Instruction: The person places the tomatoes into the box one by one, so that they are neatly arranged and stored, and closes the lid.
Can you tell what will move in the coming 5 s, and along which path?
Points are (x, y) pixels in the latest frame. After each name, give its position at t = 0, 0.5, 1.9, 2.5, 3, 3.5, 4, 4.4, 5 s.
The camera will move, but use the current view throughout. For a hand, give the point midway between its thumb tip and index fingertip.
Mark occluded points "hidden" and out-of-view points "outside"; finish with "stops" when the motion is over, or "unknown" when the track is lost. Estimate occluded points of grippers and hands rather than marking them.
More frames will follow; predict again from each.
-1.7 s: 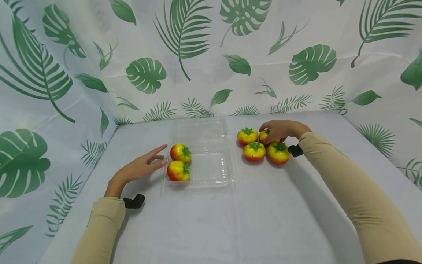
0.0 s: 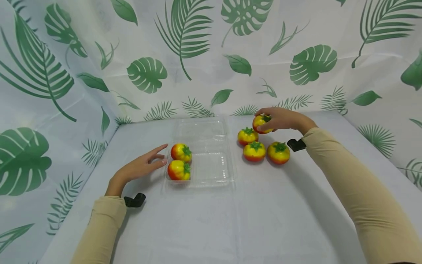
red and yellow tomato: (263, 123) (250, 122) (223, 130) (216, 135) (211, 138) (208, 143) (210, 143) (203, 143) (199, 146)
right hand: (262, 124) (250, 121) (226, 128) (219, 132) (215, 135) (211, 140) (213, 140) (208, 140) (202, 144)

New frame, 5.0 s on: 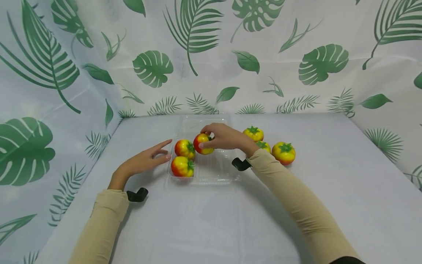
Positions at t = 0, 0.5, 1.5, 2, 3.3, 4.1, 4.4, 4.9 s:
red and yellow tomato: (204, 144) (203, 147) (206, 154) (208, 153) (204, 150) stops
right hand: (207, 141) (207, 144) (207, 148) (208, 150) (207, 150) (208, 149) (210, 147) (217, 138)

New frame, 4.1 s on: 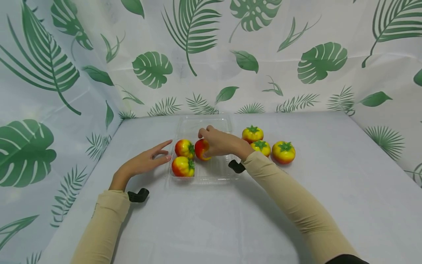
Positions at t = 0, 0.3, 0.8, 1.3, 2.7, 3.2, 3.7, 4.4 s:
right hand: (208, 148) (209, 147) (216, 137) (229, 131) (278, 135) (282, 140) (282, 143) (282, 147)

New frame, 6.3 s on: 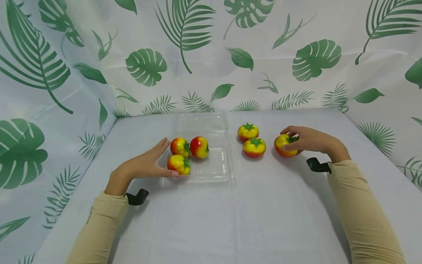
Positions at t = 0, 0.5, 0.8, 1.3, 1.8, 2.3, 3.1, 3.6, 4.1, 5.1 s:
red and yellow tomato: (286, 146) (285, 136) (280, 131) (265, 128) (249, 130) (229, 136) (211, 148) (206, 155) (201, 162) (200, 164)
right hand: (287, 142) (287, 133) (282, 129) (268, 125) (253, 128) (234, 135) (214, 148) (209, 156) (206, 163) (205, 165)

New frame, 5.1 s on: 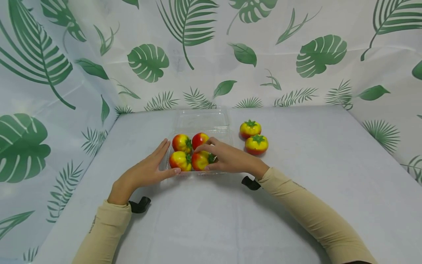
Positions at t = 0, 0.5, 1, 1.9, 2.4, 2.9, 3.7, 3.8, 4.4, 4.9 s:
right hand: (207, 162) (208, 160) (211, 157) (228, 134) (247, 122) (258, 117) (261, 122) (261, 122) (259, 126) (262, 124)

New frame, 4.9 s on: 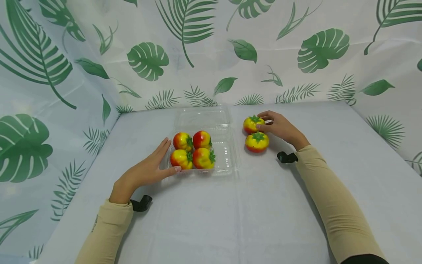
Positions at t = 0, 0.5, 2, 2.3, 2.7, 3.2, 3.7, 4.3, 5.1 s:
red and yellow tomato: (254, 125) (259, 118) (245, 113) (242, 115) (238, 121) (233, 123) (231, 126) (227, 129) (223, 133)
right hand: (263, 122) (269, 115) (255, 111) (249, 110) (245, 117) (238, 119) (235, 123) (231, 126) (226, 132)

